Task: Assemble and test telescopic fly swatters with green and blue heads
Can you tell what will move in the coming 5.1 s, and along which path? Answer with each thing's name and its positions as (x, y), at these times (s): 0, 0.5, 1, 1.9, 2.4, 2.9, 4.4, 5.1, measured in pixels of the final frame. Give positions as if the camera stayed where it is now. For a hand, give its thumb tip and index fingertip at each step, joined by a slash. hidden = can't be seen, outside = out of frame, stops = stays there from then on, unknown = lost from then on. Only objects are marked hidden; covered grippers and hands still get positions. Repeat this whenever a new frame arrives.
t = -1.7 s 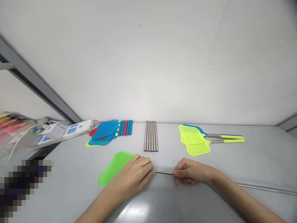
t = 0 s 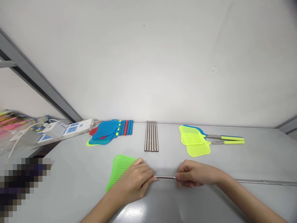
green telescopic fly swatter: (169, 177) (172, 171) (171, 175) (172, 179) (172, 180) (170, 180) (169, 177) (171, 175)
left hand: (155, 177)/(149, 185) (153, 173)/(148, 181) (154, 174)/(147, 182) (157, 177)/(149, 186) (157, 179)/(150, 188) (158, 179)/(151, 189) (161, 178)/(158, 180) (154, 173)/(152, 179)
right hand: (176, 177)/(182, 190) (184, 176)/(193, 177) (181, 176)/(194, 184) (179, 180)/(192, 188) (178, 181)/(191, 190) (176, 179)/(191, 192) (173, 178)/(180, 187) (179, 178)/(183, 186)

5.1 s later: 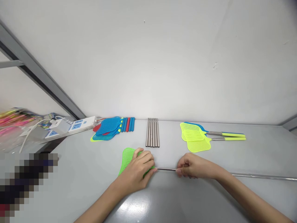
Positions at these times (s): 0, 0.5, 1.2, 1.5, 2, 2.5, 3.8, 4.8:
green telescopic fly swatter: (171, 169) (170, 172) (170, 177) (169, 178) (168, 176) (168, 174) (169, 170) (171, 172)
left hand: (155, 167)/(153, 172) (156, 171)/(156, 176) (161, 177)/(160, 183) (163, 178)/(162, 184) (163, 176)/(159, 182) (161, 175)/(160, 170) (152, 184)/(159, 159) (158, 188)/(165, 160)
right hand: (179, 172)/(182, 179) (178, 173)/(180, 183) (173, 178)/(180, 188) (171, 178)/(178, 190) (169, 175)/(174, 189) (172, 176)/(174, 183) (173, 172)/(187, 174) (174, 175)/(174, 182)

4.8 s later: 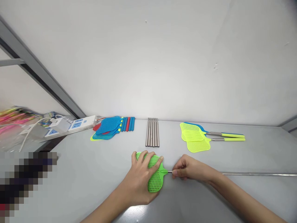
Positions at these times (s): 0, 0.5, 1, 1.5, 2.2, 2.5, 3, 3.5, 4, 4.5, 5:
green telescopic fly swatter: (170, 172) (171, 172) (172, 166) (174, 165) (174, 169) stops
left hand: (158, 187)/(164, 160) (159, 186)/(166, 160) (154, 179)/(163, 153) (151, 176)/(158, 151) (149, 181)/(160, 157) (149, 181)/(161, 158) (150, 182)/(161, 159) (152, 183)/(163, 160) (152, 182)/(164, 161) (152, 181)/(164, 160) (159, 186)/(163, 158)
right hand: (174, 174)/(174, 181) (173, 175)/(174, 182) (177, 171)/(179, 178) (181, 168)/(185, 176) (180, 171)/(184, 181) (178, 171)/(184, 181) (177, 172)/(183, 182) (177, 171)/(182, 182) stops

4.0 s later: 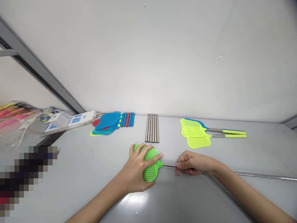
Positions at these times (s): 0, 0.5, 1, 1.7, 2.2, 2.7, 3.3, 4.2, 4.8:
left hand: (151, 177)/(163, 157) (151, 176)/(163, 156) (158, 181)/(163, 154) (157, 179)/(161, 148) (152, 157)/(158, 147) (149, 162)/(160, 150) (145, 172)/(160, 150) (146, 179)/(162, 153) (144, 181)/(162, 155)

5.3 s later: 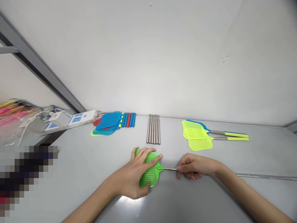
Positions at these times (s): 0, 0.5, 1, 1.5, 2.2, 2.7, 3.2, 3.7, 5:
green telescopic fly swatter: (173, 169) (171, 175) (170, 184) (169, 183) (167, 175) (172, 160) (173, 158) (174, 164) (172, 168)
left hand: (146, 184)/(164, 157) (160, 178)/(158, 178) (160, 185)/(155, 193) (162, 184)/(159, 191) (159, 173)/(158, 180) (151, 159)/(149, 165) (151, 159)/(148, 164) (153, 167)/(150, 175) (155, 168)/(154, 174)
right hand: (178, 169)/(180, 180) (176, 175)/(184, 185) (175, 186)/(181, 197) (172, 183)/(176, 195) (170, 173)/(173, 184) (183, 163)/(188, 168) (185, 158)/(191, 166) (184, 164)/(191, 173) (178, 169)/(179, 180)

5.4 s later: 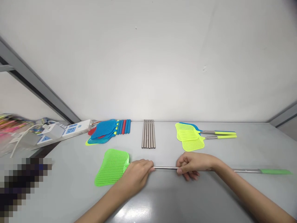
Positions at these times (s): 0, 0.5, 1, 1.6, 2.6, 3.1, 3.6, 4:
green telescopic fly swatter: (168, 168) (170, 160) (170, 159) (171, 159) (172, 159) (172, 165) (172, 165) (168, 164)
left hand: (153, 167)/(149, 174) (152, 160)/(149, 166) (154, 159)/(150, 165) (153, 158)/(151, 165) (155, 160)/(153, 165) (162, 166)/(161, 170) (163, 165)/(163, 170) (165, 164)/(160, 169)
right hand: (178, 172)/(183, 177) (184, 161)/(188, 169) (184, 160)/(187, 168) (183, 160)/(186, 167) (183, 160)/(191, 167) (178, 167)/(181, 173) (176, 165)/(181, 175) (171, 166)/(175, 175)

